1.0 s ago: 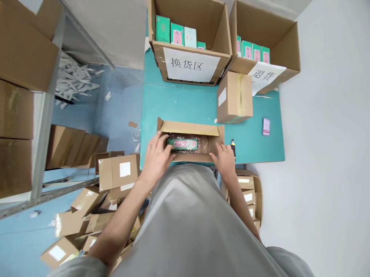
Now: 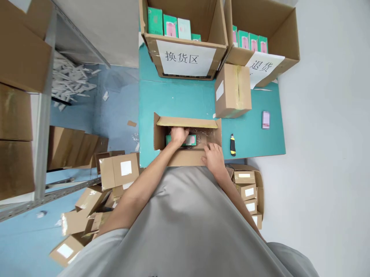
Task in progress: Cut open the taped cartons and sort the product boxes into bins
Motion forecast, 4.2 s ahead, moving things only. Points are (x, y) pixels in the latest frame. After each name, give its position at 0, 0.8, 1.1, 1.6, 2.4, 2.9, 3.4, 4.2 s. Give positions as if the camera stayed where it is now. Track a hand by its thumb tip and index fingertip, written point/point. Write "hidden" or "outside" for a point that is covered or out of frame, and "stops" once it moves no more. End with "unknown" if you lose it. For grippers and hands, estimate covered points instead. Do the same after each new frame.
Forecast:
open cardboard shipping carton: (187, 141) (187, 141) (187, 139) (188, 133) (184, 134) (177, 131) stops
green and pink product box: (182, 140) (184, 139) (190, 142) (197, 137) (214, 117) (216, 116) (229, 118) (296, 141)
clear bubble wrap: (192, 135) (198, 135) (198, 135) (192, 137) (188, 138) (182, 135) (177, 133) (177, 133)
left hand: (187, 127)/(186, 126) (177, 140)/(181, 131) (173, 144)/(180, 134) (181, 139)/(171, 116) (181, 140)/(182, 132) (201, 143)/(199, 127) (211, 146)/(198, 126) (235, 152)/(220, 138)
right hand: (203, 156)/(202, 144) (202, 155)/(202, 144) (202, 152)/(201, 139) (200, 147)/(206, 132) (211, 142)/(217, 132) (206, 141)/(203, 137) (206, 143)/(217, 127) (243, 148)/(244, 136)

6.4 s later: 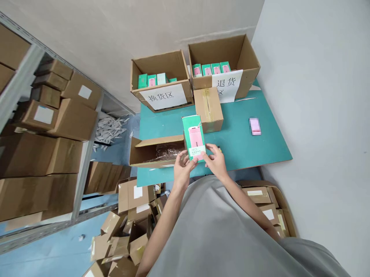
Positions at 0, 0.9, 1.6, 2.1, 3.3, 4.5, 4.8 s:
green and pink product box: (194, 138) (201, 144) (197, 146) (193, 145) (185, 134) (174, 135) (180, 123)
left hand: (197, 157)/(187, 152) (198, 165)/(192, 157) (199, 163)/(196, 157) (198, 164)/(188, 157) (183, 154)/(179, 145) (161, 124)/(164, 123) (169, 138)/(168, 133)
right hand: (201, 152)/(204, 145) (205, 152)/(208, 145) (203, 154)/(208, 141) (193, 154)/(199, 141) (184, 133)/(198, 115) (181, 147)/(166, 136) (180, 121)/(180, 111)

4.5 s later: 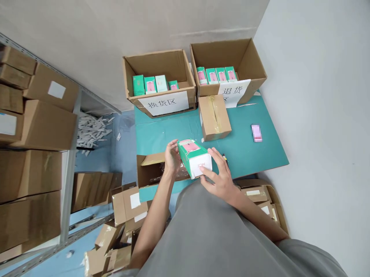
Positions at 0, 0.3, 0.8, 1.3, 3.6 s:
green and pink product box: (194, 158) (199, 145) (199, 148) (199, 149) (168, 80)
left hand: (176, 143)/(176, 140) (185, 158)/(181, 150) (190, 159)/(179, 146) (195, 131)/(188, 125) (169, 91)/(171, 91)
right hand: (205, 173)/(197, 169) (205, 147)/(205, 137) (213, 132)/(210, 135) (207, 149)/(201, 159) (172, 90)/(173, 91)

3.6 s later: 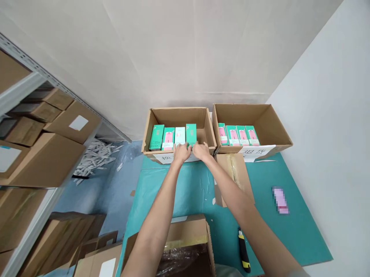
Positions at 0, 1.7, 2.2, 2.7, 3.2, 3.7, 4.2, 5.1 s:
open cardboard shipping carton: (176, 248) outside hidden hidden hidden hidden hidden hidden
clear bubble wrap: (180, 259) outside hidden hidden hidden hidden hidden hidden
right hand: (193, 145)/(193, 144) (185, 262)/(181, 248) outside outside (179, 276)/outside (244, 228)/(235, 225) (252, 205)/(250, 196) outside

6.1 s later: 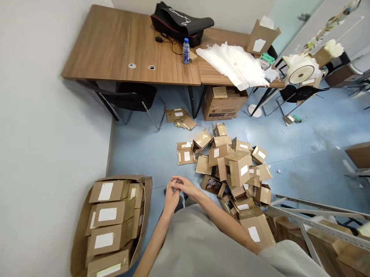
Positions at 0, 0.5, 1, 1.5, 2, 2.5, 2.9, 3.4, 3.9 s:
taped parcel with white label: (220, 92) (220, 92) (220, 92) (220, 92) (220, 92) (220, 92) (220, 92) (220, 92) (219, 100)
left hand: (179, 185)/(178, 180) (173, 168)/(174, 165) (167, 159)/(170, 162) (160, 158)/(164, 162) (156, 151)/(156, 162) (177, 120)/(179, 125) (199, 106)/(201, 106) (201, 117)/(201, 120) (200, 126)/(200, 130)
right hand: (169, 185)/(169, 179) (164, 166)/(165, 162) (157, 162)/(160, 158) (149, 161)/(153, 158) (176, 149)/(176, 151) (197, 121)/(197, 123) (211, 104)/(211, 103) (211, 100)/(211, 99) (216, 108)/(215, 110)

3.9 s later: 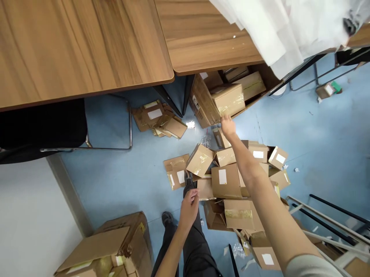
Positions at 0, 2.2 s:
large printed carton of parcels: (232, 94) (225, 131)
taped parcel with white label: (229, 101) (213, 155)
left hand: (199, 192)/(200, 191) (188, 159)/(181, 146)
right hand: (223, 119)/(220, 118) (237, 165)/(242, 168)

